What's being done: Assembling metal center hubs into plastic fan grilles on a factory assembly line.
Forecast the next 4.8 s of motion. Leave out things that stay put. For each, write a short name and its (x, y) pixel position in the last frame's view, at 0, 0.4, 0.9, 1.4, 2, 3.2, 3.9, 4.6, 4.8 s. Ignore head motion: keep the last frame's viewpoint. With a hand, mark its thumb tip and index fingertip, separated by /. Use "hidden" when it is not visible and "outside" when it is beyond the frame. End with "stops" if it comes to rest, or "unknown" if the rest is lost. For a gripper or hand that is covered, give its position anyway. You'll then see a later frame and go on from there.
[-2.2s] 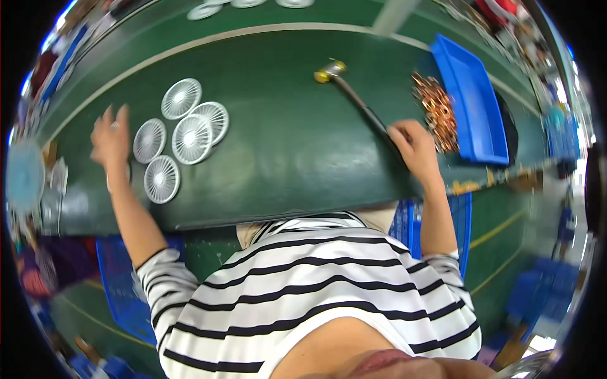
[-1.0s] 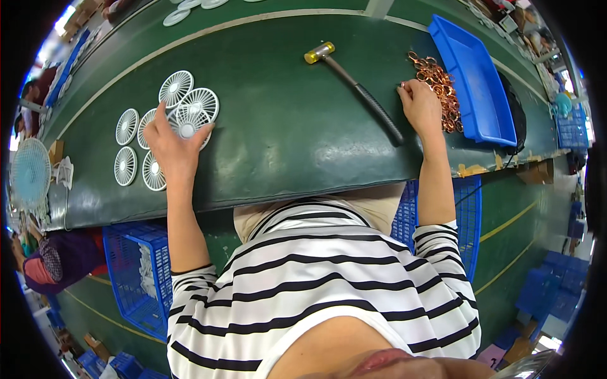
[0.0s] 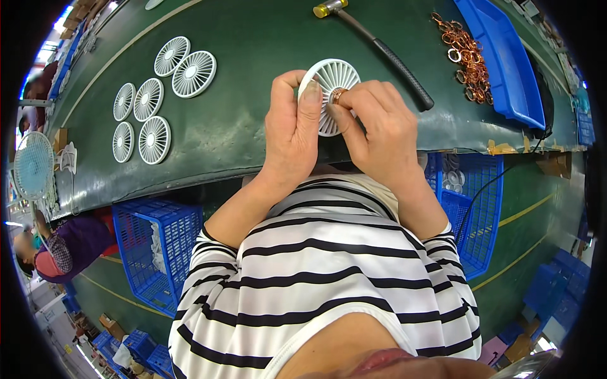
white fan grille: (330, 97) (341, 106) (353, 147) (361, 133) (354, 115) (337, 83) stops
white fan grille: (193, 74) (193, 74) (193, 74) (193, 74) (193, 74) (248, 63) (346, 102) (348, 111) (353, 134)
copper hub ring: (338, 97) (340, 105) (354, 155) (362, 131) (358, 120) hidden hidden hidden hidden
copper hub ring: hidden hidden hidden hidden hidden (435, 98) (354, 104) (356, 113) (358, 123)
left hand: (310, 87)/(314, 82) (324, 99)/(325, 82) (352, 145)/(347, 107) (351, 121)/(350, 105) (353, 124)/(347, 88) (254, 70)/(246, 61) (330, 97)/(332, 84) (332, 111)/(331, 81) (344, 126)/(341, 87)
right hand: (335, 111)/(344, 107) (343, 119)/(352, 94) (354, 156)/(344, 134) (360, 142)/(368, 124) (436, 105)/(438, 86) (429, 109)/(439, 104) (354, 116)/(362, 111) (352, 125)/(365, 108) (354, 149)/(358, 122)

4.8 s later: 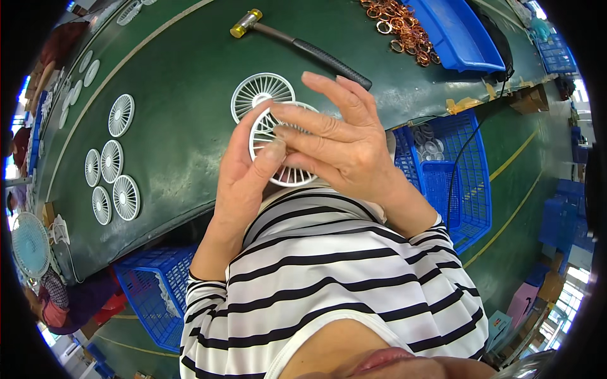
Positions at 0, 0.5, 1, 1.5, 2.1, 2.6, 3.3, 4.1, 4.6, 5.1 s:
white fan grille: (287, 144) (297, 149) (294, 156) (208, 129) (211, 117) stops
white fan grille: (126, 197) (126, 197) (126, 197) (126, 197) (126, 197) (145, 197) (249, 133) (233, 147) (171, 144) (171, 144)
copper hub ring: (289, 131) (300, 154) (295, 156) (218, 127) hidden hidden hidden hidden hidden hidden
copper hub ring: hidden hidden hidden hidden hidden (365, 60) (260, 124) (244, 145) hidden hidden
left hand: (274, 140)/(267, 101) (297, 157)/(277, 111) (284, 149)/(281, 121) (222, 132)/(192, 108) (128, 172)/(103, 187) (133, 182)/(133, 192) (240, 131)/(237, 123) (231, 147)/(213, 121) (182, 143)/(158, 127) (117, 147)/(98, 148)
right hand: (292, 159)/(287, 131) (310, 148)/(298, 106) (300, 169)/(301, 149) (376, 51)/(379, 39) (401, 42)/(407, 42) (363, 73)/(367, 65) (267, 136)/(272, 131) (317, 91)/(307, 67) (376, 36)/(384, 38) (371, 26)/(382, 38)

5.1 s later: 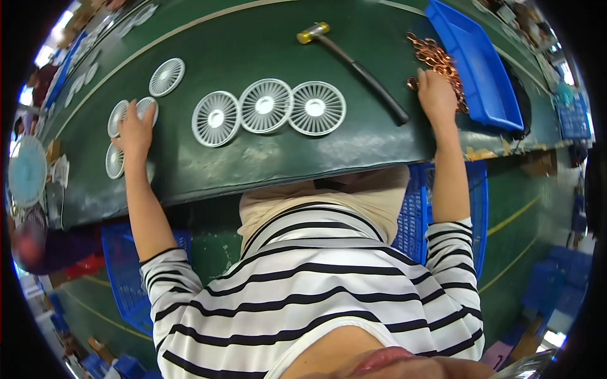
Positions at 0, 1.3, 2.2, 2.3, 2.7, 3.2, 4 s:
white fan grille: (145, 113) (303, 120) (315, 115) (316, 117) (316, 129) (321, 128) (154, 108)
copper hub ring: (413, 84) (312, 119) (324, 116) (324, 119) (323, 128) (326, 134) hidden
left hand: (152, 106)/(131, 101) (291, 119)/(287, 106) (315, 134)/(302, 105) (318, 138)/(303, 111) (308, 137)/(305, 107) (318, 135)/(305, 105) (167, 117)/(152, 104)
right hand: (419, 69)/(425, 81) (317, 134)/(320, 125) (327, 131)/(326, 120) (327, 133)/(326, 123) (329, 143)/(328, 119) (335, 134)/(331, 99) (412, 62)/(423, 65)

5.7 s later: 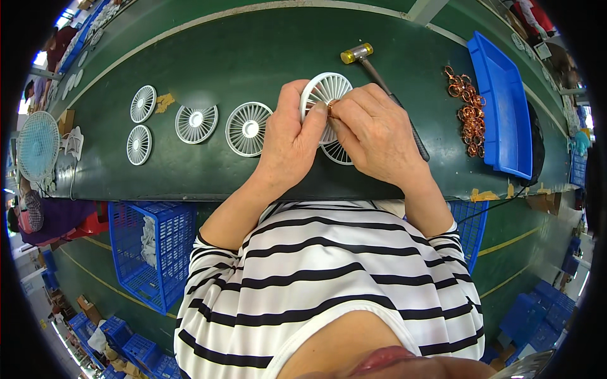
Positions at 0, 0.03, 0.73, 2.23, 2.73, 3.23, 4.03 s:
white fan grille: (327, 107) (328, 108) (344, 136) (353, 136) (346, 131) (339, 132) (349, 165)
copper hub ring: (333, 108) (333, 109) (348, 143) (355, 140) (361, 130) (350, 130) (354, 164)
left hand: (319, 104)/(313, 89) (319, 105)/(313, 90) (345, 136)/(339, 107) (340, 128)/(344, 115) (334, 119)/(341, 113) (335, 123)/(333, 108) (354, 156)/(354, 140)
right hand: (341, 121)/(344, 118) (341, 122)/(344, 118) (351, 147)/(343, 126) (360, 151)/(359, 132) (354, 145)/(368, 138) (353, 141)/(355, 134) (360, 178)/(355, 161)

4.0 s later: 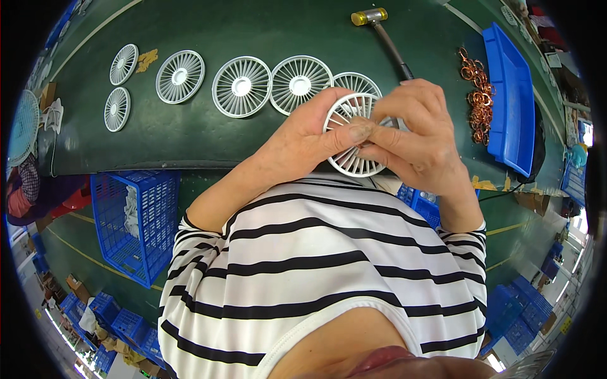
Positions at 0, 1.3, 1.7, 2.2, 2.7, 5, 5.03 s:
white fan grille: (360, 135) (155, 90) stops
white fan grille: (117, 109) (117, 109) (118, 111) (258, 55) (309, 70) (129, 98) (129, 98)
copper hub ring: hidden hidden (432, 54) (358, 71) (319, 71) hidden hidden
left hand: (365, 124)/(362, 107) (162, 93)/(144, 85) (124, 102)/(94, 120) (225, 51)/(235, 56) (301, 66)/(292, 53) (129, 60)/(101, 63) (127, 59)/(100, 62)
right hand: (367, 150)/(365, 130) (463, 68)/(467, 74) (430, 63)/(432, 59) (353, 86)/(361, 74) (325, 86)/(327, 80) (391, 46)/(393, 38) (390, 47)/(391, 38)

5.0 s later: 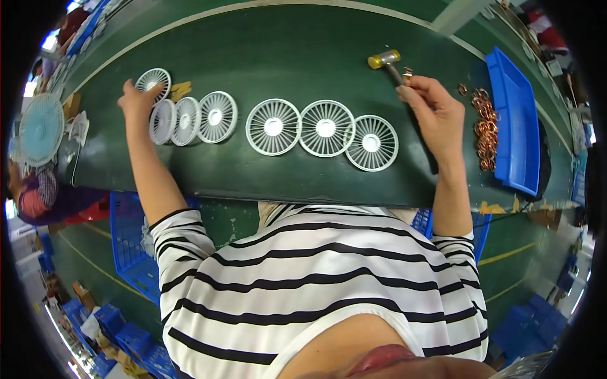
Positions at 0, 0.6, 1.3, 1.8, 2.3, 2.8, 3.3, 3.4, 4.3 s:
yellow-headed mallet: (400, 82) (400, 82) (400, 82) (400, 82) (400, 82) (400, 82) (400, 82) (400, 82) (423, 108)
white fan grille: (153, 85) (319, 102) (346, 124) (359, 136) (355, 134) (357, 157) (363, 148) (363, 152) (141, 131)
copper hub ring: (407, 75) (360, 115) (339, 122) (358, 141) (353, 137) (352, 161) (360, 157) (362, 160) hidden
left hand: (158, 84)/(130, 82) (294, 92)/(300, 94) (328, 111)/(335, 101) (351, 141)/(344, 112) (345, 131)/(341, 111) (344, 142)/(349, 130) (354, 156)/(345, 127) (354, 158)/(347, 130) (147, 121)/(138, 116)
right hand: (405, 91)/(406, 82) (359, 130)/(368, 123) (342, 136)/(349, 117) (365, 133)/(359, 92) (354, 133)/(352, 102) (351, 173)/(348, 153) (362, 147)/(359, 108) (360, 150)/(357, 115) (433, 134)/(439, 127)

